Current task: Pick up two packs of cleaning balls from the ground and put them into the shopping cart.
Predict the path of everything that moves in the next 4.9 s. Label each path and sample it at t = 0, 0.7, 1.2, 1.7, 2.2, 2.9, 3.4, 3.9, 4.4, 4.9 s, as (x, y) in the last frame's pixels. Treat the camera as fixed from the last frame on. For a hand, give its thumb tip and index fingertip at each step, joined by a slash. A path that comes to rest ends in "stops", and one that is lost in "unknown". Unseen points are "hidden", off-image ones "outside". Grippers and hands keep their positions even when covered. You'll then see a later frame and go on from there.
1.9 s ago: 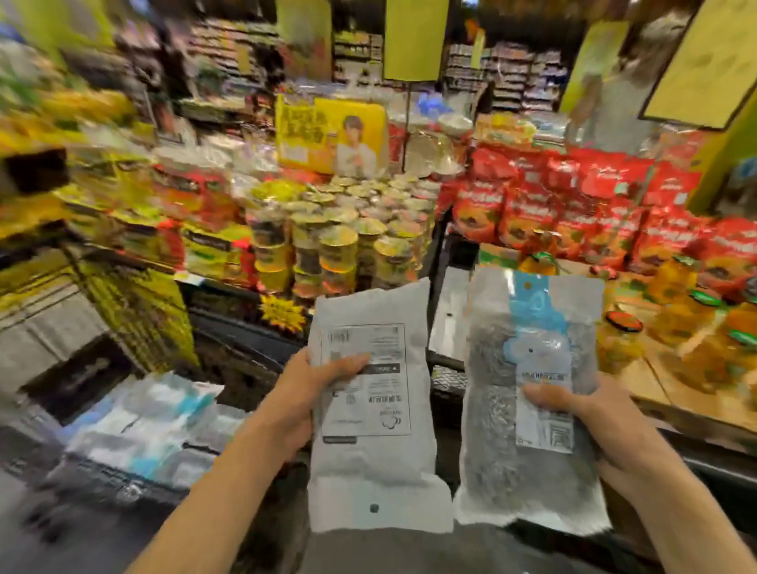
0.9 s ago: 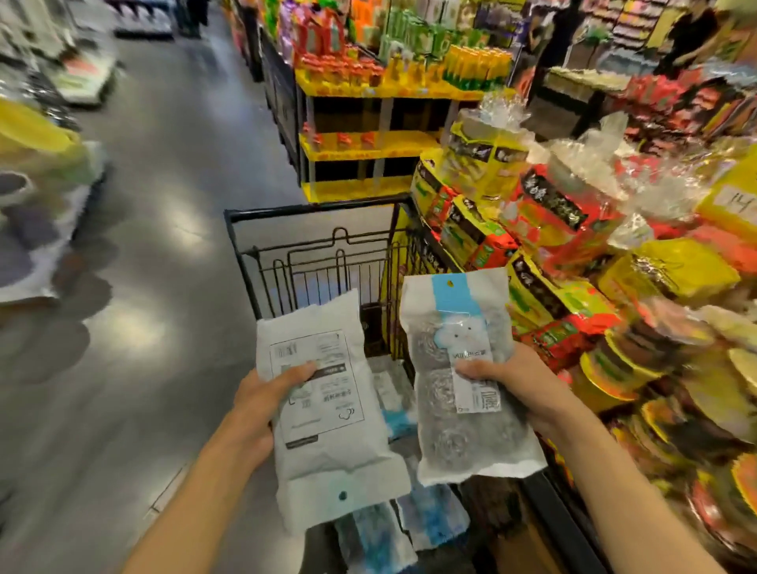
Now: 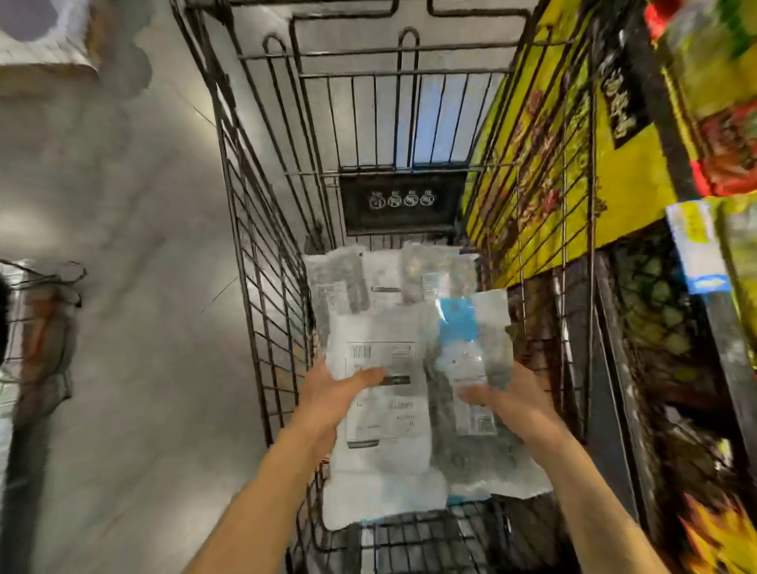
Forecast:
pack of steel cleaning balls: (381, 414) (377, 447) (377, 440) (377, 440) hidden hidden hidden hidden hidden hidden
pack of steel cleaning balls: (477, 396) (464, 432) (457, 431) (457, 431) hidden hidden hidden hidden hidden hidden
left hand: (390, 373)/(371, 352) (383, 421)/(373, 403) (378, 432)/(367, 385) (442, 455)/(470, 375) outside unknown
right hand: (451, 391)/(458, 364) (454, 435)/(468, 411) (465, 445)/(481, 405) (530, 533)/(595, 458) unknown

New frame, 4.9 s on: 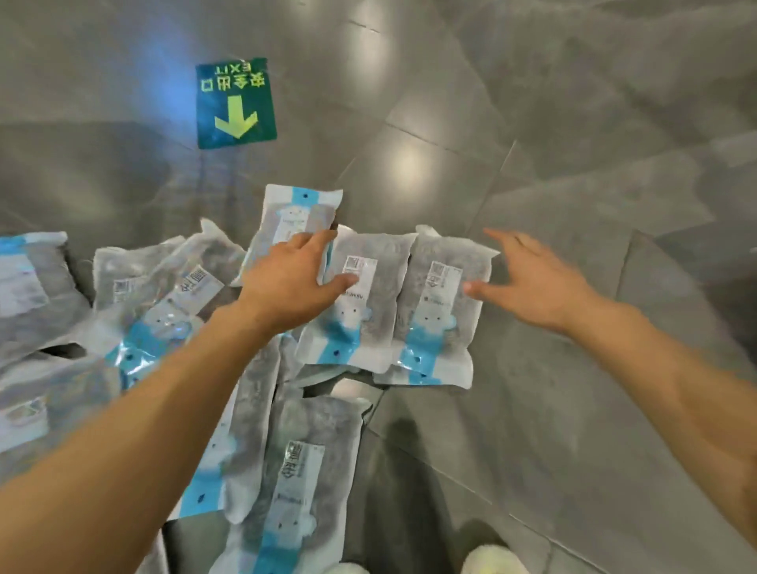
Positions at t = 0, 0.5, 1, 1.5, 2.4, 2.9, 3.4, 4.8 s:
pack of steel cleaning balls: (356, 302) (356, 302) (360, 303) (363, 302) (385, 302) (330, 274) hidden hidden
pack of steel cleaning balls: (438, 310) (438, 310) (437, 315) (439, 315) (470, 316) (472, 263) hidden hidden
left hand: (355, 272)/(330, 229) (352, 295)/(329, 255) (350, 308)/(325, 283) (350, 302)/(313, 307) (393, 286)/(382, 283) (346, 265)/(331, 245) unknown
right hand: (460, 282)/(484, 229) (446, 306)/(469, 256) (437, 306)/(472, 281) (428, 311)/(431, 302) (461, 316)/(475, 303) (461, 266)/(472, 241) unknown

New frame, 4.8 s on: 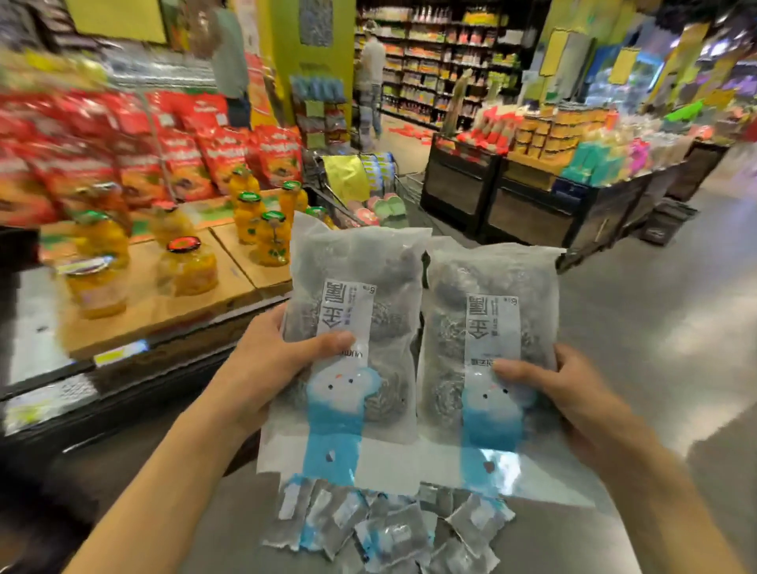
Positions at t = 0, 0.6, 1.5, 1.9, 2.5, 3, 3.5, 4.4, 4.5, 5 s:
pack of steel cleaning balls: (349, 361) outside hidden hidden outside outside outside outside stops
pack of steel cleaning balls: (493, 369) outside hidden outside outside outside outside outside stops
left hand: (352, 345)/(343, 315) outside unknown
right hand: (495, 368)/(487, 345) outside unknown

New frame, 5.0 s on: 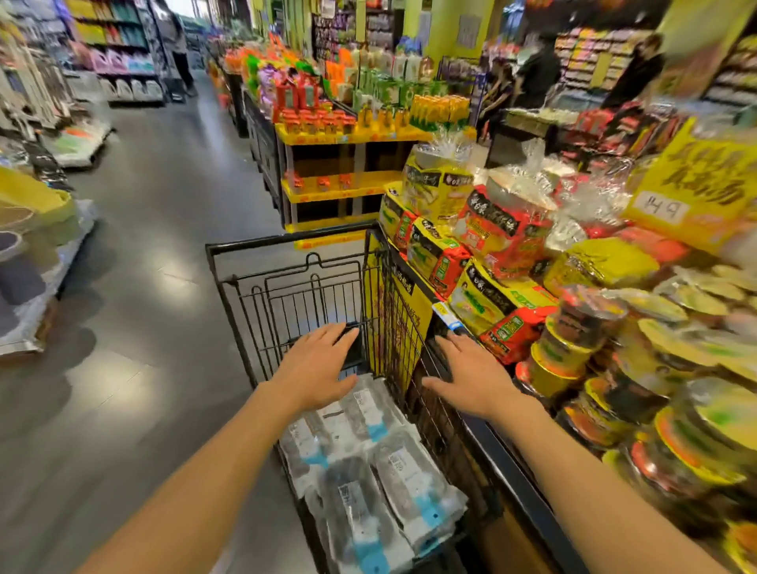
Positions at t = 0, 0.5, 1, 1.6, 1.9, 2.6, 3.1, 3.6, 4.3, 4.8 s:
left hand: (362, 373)/(356, 320) (558, 514)/(584, 431) unknown
right hand: (420, 376)/(438, 332) outside unknown

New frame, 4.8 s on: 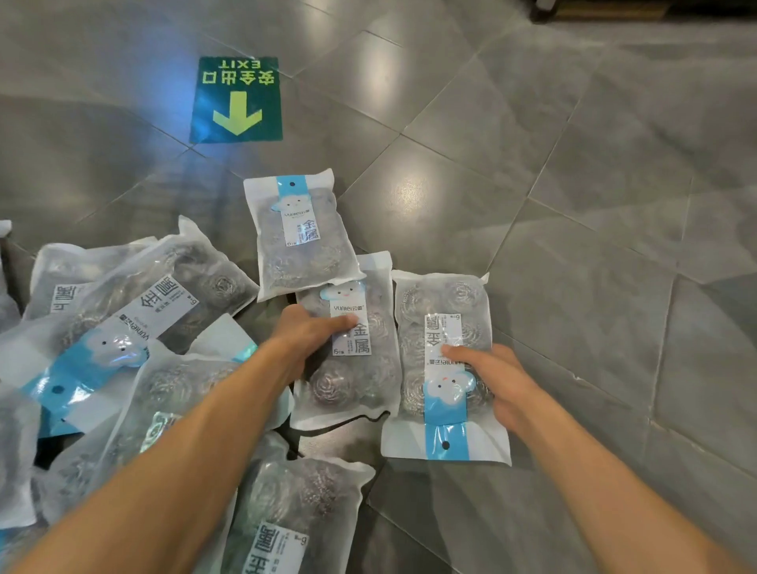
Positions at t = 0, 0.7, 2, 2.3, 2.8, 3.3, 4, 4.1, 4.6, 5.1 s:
pack of steel cleaning balls: (349, 343) (362, 316) hidden hidden hidden hidden hidden hidden hidden hidden
pack of steel cleaning balls: (445, 367) (626, 355) hidden hidden hidden hidden hidden hidden hidden hidden
left hand: (354, 330)/(343, 331) (380, 303)/(309, 242) unknown
right hand: (439, 354)/(440, 347) (610, 321)/(590, 297) unknown

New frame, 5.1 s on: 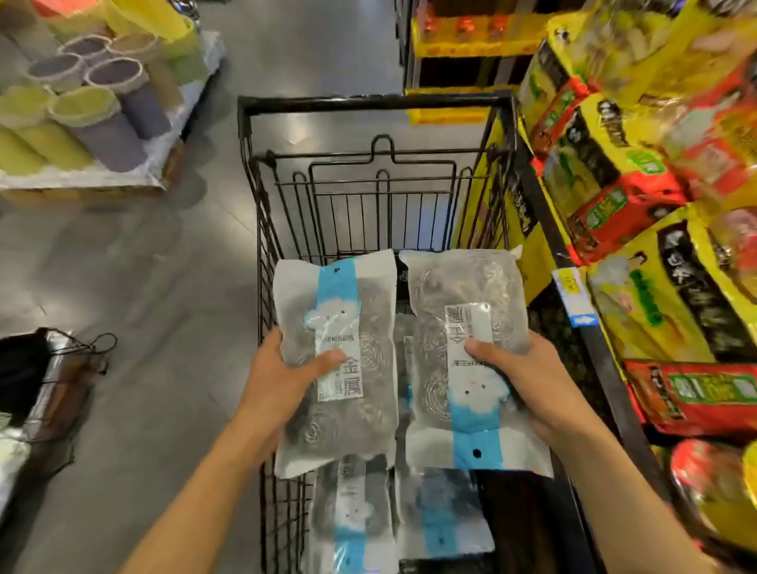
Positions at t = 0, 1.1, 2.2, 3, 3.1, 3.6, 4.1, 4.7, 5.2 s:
pack of steel cleaning balls: (337, 361) (359, 357) (342, 426) hidden hidden hidden hidden hidden hidden
pack of steel cleaning balls: (471, 359) (425, 357) (426, 421) hidden hidden hidden hidden hidden hidden
left hand: (344, 355)/(320, 327) (369, 357)/(341, 345) (338, 387)/(322, 318) unknown
right hand: (469, 345)/(467, 328) (419, 353)/(442, 346) (450, 388)/(471, 309) unknown

